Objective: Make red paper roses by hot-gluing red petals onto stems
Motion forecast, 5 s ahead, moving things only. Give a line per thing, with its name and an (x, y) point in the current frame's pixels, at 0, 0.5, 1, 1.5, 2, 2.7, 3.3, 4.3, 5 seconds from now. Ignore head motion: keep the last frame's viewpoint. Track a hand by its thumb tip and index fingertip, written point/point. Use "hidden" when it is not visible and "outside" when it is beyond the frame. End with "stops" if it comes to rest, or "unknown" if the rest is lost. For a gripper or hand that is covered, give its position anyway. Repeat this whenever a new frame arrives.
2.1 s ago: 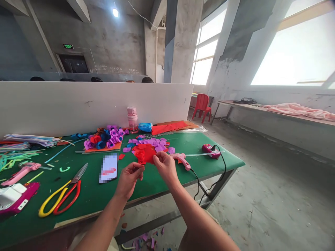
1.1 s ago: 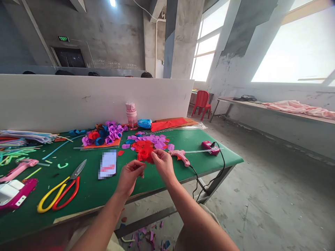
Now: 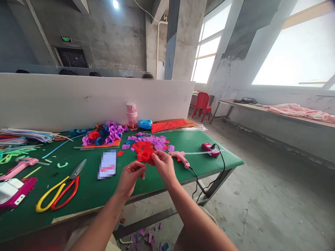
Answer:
right hand: (152, 154)/(150, 159) (151, 155)/(150, 160) (151, 155)/(149, 160) (148, 157)/(146, 159) (146, 163)/(142, 160) (150, 155)/(145, 161) (152, 155)/(148, 163) (152, 156)/(147, 161) (148, 162)/(147, 156)

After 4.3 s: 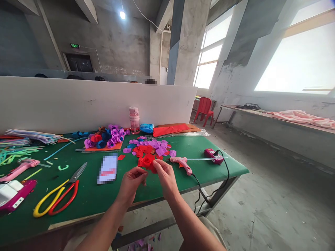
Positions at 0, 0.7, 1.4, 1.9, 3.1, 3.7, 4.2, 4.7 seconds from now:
red paper rose on stem: (148, 161) (151, 161) (148, 168) (148, 168) (143, 165) stops
left hand: (149, 172)/(146, 175) (148, 172)/(147, 169) (147, 172)/(148, 167) (148, 173)/(147, 166) (146, 171)/(144, 164) stops
right hand: (154, 161)/(149, 167) (149, 168)/(149, 162) (148, 176)/(149, 166) (148, 176)/(150, 166) (149, 174)/(148, 171) (149, 175)/(147, 171) (151, 176)/(147, 172) (156, 173)/(153, 169)

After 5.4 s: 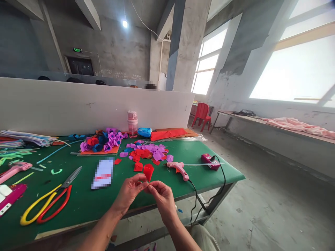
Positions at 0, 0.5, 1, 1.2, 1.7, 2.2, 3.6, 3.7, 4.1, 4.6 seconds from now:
red paper rose on stem: (149, 172) (144, 170) (147, 173) (149, 172) (148, 170) (146, 168) (142, 166) (142, 166) (140, 164) (139, 163)
pink hot glue gun: (178, 167) (178, 167) (178, 167) (178, 167) (178, 167) (178, 167) (180, 167) (179, 167) (172, 167) (163, 171)
left hand: (150, 183)/(151, 182) (148, 180)/(146, 183) (149, 181)/(145, 186) (150, 182)/(148, 186) (149, 181)/(147, 184) (148, 180)/(146, 183) (146, 178)/(143, 178) (146, 177)/(143, 178) (144, 175)/(141, 176) (142, 174)/(139, 177)
right hand: (149, 185)/(147, 188) (151, 183)/(151, 179) (144, 181)/(144, 180) (146, 180)/(144, 178) (147, 181)/(147, 174) (146, 176)/(144, 172) (184, 174)/(184, 173) (183, 173)/(184, 173) (175, 177)/(171, 174) (168, 178)/(163, 181)

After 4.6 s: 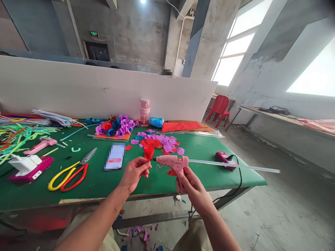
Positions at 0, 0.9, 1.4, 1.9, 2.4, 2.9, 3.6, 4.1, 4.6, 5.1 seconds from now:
pink hot glue gun: (174, 164) (173, 163) (172, 164) (172, 164) (171, 165) (172, 166) (172, 165) (172, 166) (171, 174) (171, 171)
right hand: (180, 171)/(173, 173) (177, 172)/(172, 169) (176, 172)/(171, 166) (176, 172)/(171, 165) (175, 174)/(170, 171) (176, 176)/(172, 172) (176, 175)/(172, 174) (175, 176)/(171, 167) (173, 185)/(169, 177) (173, 183)/(171, 171)

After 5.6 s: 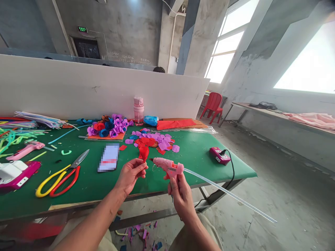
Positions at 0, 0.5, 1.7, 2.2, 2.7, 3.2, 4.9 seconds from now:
red paper rose on stem: (144, 152) (144, 152) (144, 152) (143, 152) (140, 148) (140, 152) (132, 142)
pink hot glue gun: (169, 167) (169, 167) (165, 168) (168, 167) (172, 161) (177, 156) (169, 158)
left hand: (148, 164)/(145, 164) (148, 164)/(145, 164) (148, 164)/(145, 164) (147, 163)/(144, 163) (144, 160)/(141, 160) (144, 165)/(142, 163) (136, 143)/(135, 144)
right hand: (172, 178)/(167, 175) (171, 178)/(166, 176) (168, 178)/(163, 174) (170, 176)/(166, 172) (174, 167)/(170, 168) (178, 164)/(175, 161) (168, 155)/(167, 156)

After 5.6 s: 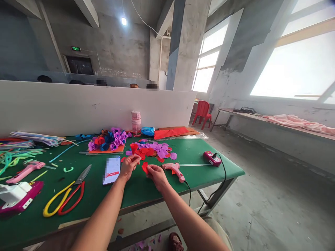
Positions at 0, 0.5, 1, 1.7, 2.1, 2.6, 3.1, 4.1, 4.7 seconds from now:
red paper rose on stem: (135, 149) (142, 153) (143, 153) (143, 153) (143, 152) (134, 148) (145, 154) stops
red paper petal: (146, 168) (147, 168) (148, 165) (147, 167) (146, 165) (146, 165) (150, 156) stops
left hand: (141, 158)/(140, 159) (146, 164)/(144, 166) (146, 165)/(143, 165) (143, 164)/(141, 165) (143, 161)/(142, 161) (141, 159)/(140, 159) (149, 168)/(147, 168) stops
right hand: (147, 164)/(144, 168) (150, 165)/(148, 168) (153, 163)/(150, 165) (152, 165)/(151, 167) stops

